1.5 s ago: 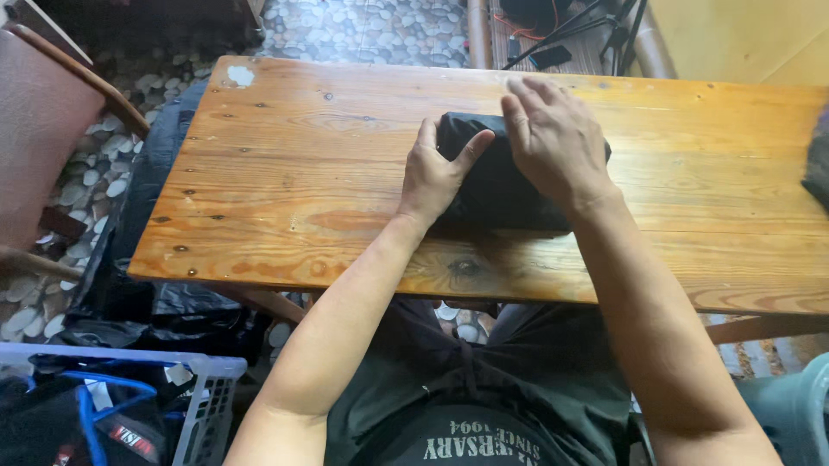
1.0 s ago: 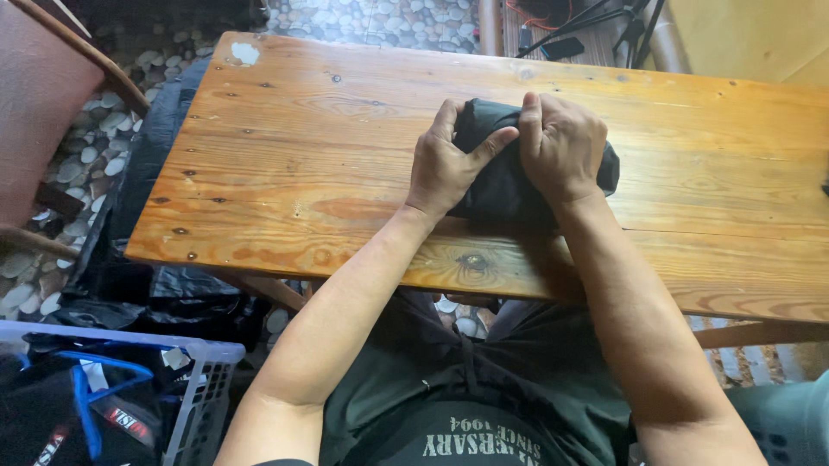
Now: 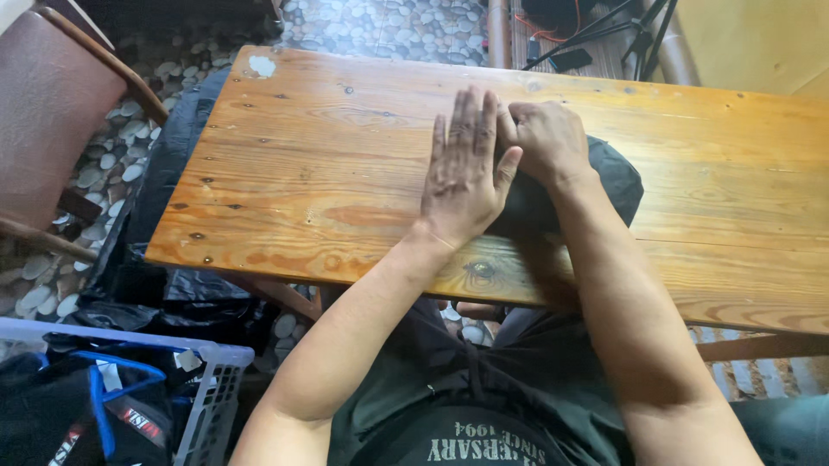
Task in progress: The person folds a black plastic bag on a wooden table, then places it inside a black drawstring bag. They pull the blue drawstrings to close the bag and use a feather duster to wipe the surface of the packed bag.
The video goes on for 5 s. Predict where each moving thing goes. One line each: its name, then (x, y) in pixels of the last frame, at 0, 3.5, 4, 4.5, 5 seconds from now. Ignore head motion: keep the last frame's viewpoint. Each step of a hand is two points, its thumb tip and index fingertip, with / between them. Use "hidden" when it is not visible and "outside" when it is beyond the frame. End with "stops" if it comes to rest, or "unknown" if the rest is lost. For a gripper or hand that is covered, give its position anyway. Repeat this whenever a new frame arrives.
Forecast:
folded black plastic bundle: (557, 184) hidden hidden (453, 142) (534, 161)
black pouch with blue zipper: hidden (67, 390) outside (109, 211) (320, 179)
left hand: (515, 153)/(482, 102) (84, 381)/(91, 384) outside (210, 194)/(212, 209) (423, 164)/(385, 143)

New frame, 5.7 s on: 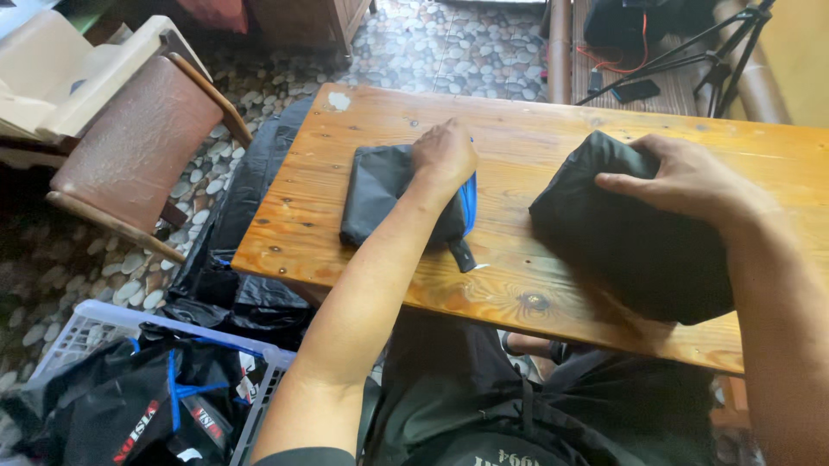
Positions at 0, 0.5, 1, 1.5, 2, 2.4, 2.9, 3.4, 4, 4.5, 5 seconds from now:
folded black plastic bundle: (635, 233) (644, 222) (640, 210) (637, 217) (621, 248) (608, 233) (608, 233) hidden hidden hidden hidden
black pouch with blue zipper: (402, 197) (451, 163) (493, 132) (512, 79) (564, 69) (607, 84) (635, 100) (638, 189) (631, 189) stops
left hand: (463, 153)/(461, 147) (529, 119)/(516, 111) (577, 102)/(557, 110) (609, 116)/(599, 128) (669, 186)/(680, 131) (585, 194)/(562, 132) (596, 198)/(581, 156) (587, 255)/(570, 205) (595, 236)/(576, 200) (591, 232)/(582, 215) (592, 240)/(577, 210)
right hand: (602, 187)/(629, 165) (638, 183)/(657, 154) (625, 173)/(661, 139) (591, 178)/(623, 146) (627, 180)/(654, 139) (643, 178)/(679, 145) (663, 207)/(675, 148) (625, 273)/(647, 205) (618, 237)/(638, 211) (676, 182)/(687, 164) (655, 187)/(672, 177)

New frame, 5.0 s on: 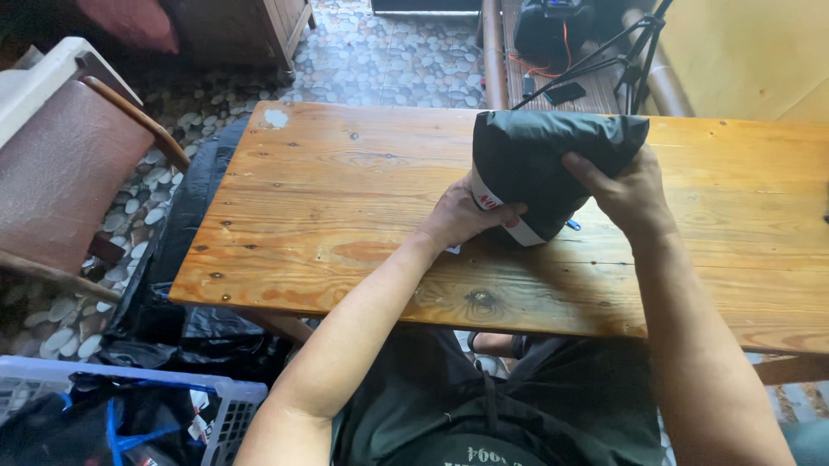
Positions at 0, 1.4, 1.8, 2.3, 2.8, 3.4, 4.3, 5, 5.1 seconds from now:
folded black plastic bundle: hidden hidden hidden (595, 112) (562, 130) (521, 146) (536, 143) (559, 149) (557, 150)
black pouch with blue zipper: (547, 171) (540, 195) (545, 207) (541, 169) (543, 181) (525, 193) (524, 192) (534, 197) (532, 198)
left hand: (527, 224)/(510, 199) (532, 195)/(522, 133) (503, 226)/(502, 153) (528, 192)/(518, 169) (521, 207)/(517, 184) (520, 212)/(503, 157) (534, 152)/(515, 138) (525, 142)/(512, 167) (525, 143)/(504, 165)
right hand: (570, 165)/(582, 154) (561, 223)/(579, 198) (568, 225)/(582, 197) (563, 197)/(585, 45) (588, 158)/(591, 128) (572, 173)/(564, 151) (558, 165)/(566, 164) (585, 156)/(589, 128) (583, 156)/(586, 135)

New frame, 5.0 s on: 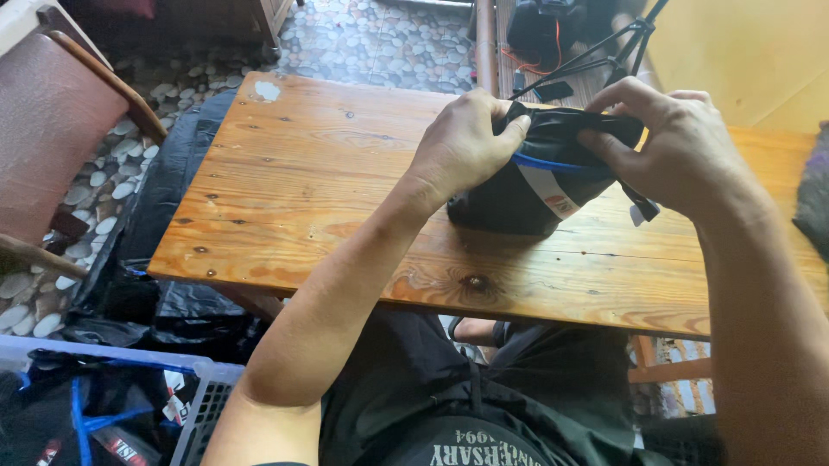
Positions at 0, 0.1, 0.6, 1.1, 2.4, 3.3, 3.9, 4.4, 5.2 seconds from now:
left hand: (530, 128)/(515, 153) (530, 129)/(507, 150) (538, 121)/(522, 126) (556, 165)/(527, 145) (556, 155)/(530, 154) (551, 154)/(534, 153) (551, 154)/(530, 152) (549, 155)/(527, 154) (544, 156)/(524, 157)
right hand: (586, 145)/(591, 119) (585, 146)/(588, 125) (578, 145)/(584, 142) (578, 148)/(579, 132) (576, 179)/(570, 163) (586, 181)/(605, 147) (596, 183)/(601, 142) (618, 138)/(600, 134) (643, 132)/(613, 117)

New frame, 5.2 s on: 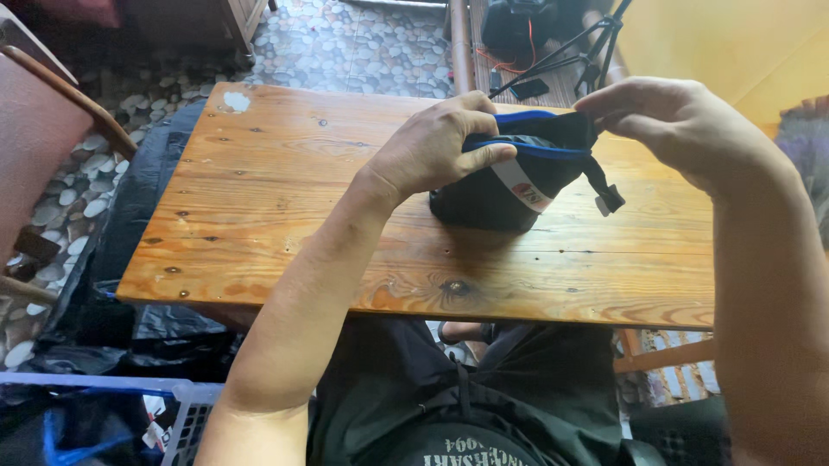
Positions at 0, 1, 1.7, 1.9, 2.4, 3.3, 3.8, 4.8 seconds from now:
black pouch with blue zipper: (505, 181) (503, 179) (502, 179) (501, 178) (498, 180) (502, 177) (500, 180) (499, 206)
left hand: (515, 159)/(497, 160) (510, 151)/(490, 155) (512, 151)/(489, 154) (512, 151)/(494, 152) (510, 153)/(499, 152) (504, 154)/(505, 100) (502, 168)/(495, 150) (509, 202)/(493, 181)
right hand: (610, 131)/(581, 117) (577, 140)/(584, 122) (547, 187)/(551, 130) (551, 181)/(551, 155) (546, 162)/(549, 152) (546, 165)/(532, 145) (544, 153)/(535, 143) (522, 185)/(523, 174)

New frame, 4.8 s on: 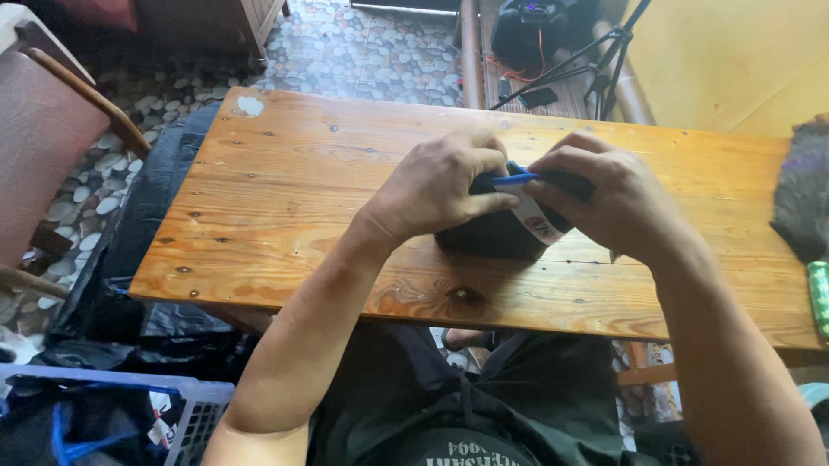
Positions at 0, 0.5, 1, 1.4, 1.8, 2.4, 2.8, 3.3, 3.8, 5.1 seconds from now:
black pouch with blue zipper: (508, 215) (514, 219) (511, 225) (515, 218) (517, 218) (515, 216) (523, 202) (531, 198) (517, 213) (504, 220)
left hand: (517, 212)/(502, 191) (509, 223)/(509, 183) (515, 207)/(501, 204) (520, 202)/(504, 200) (513, 200)/(515, 180) (511, 184)/(508, 181) (512, 205)/(486, 153) (511, 234)/(496, 203) (511, 211)/(511, 178) (495, 179)/(496, 168)
right hand: (532, 195)/(533, 184) (542, 205)/(537, 188) (545, 201)/(543, 193) (525, 199)/(526, 185) (529, 198)/(527, 188) (531, 193)/(532, 182) (544, 188)/(556, 171) (550, 178)/(561, 156) (534, 197)/(546, 174) (536, 185)/(534, 179)

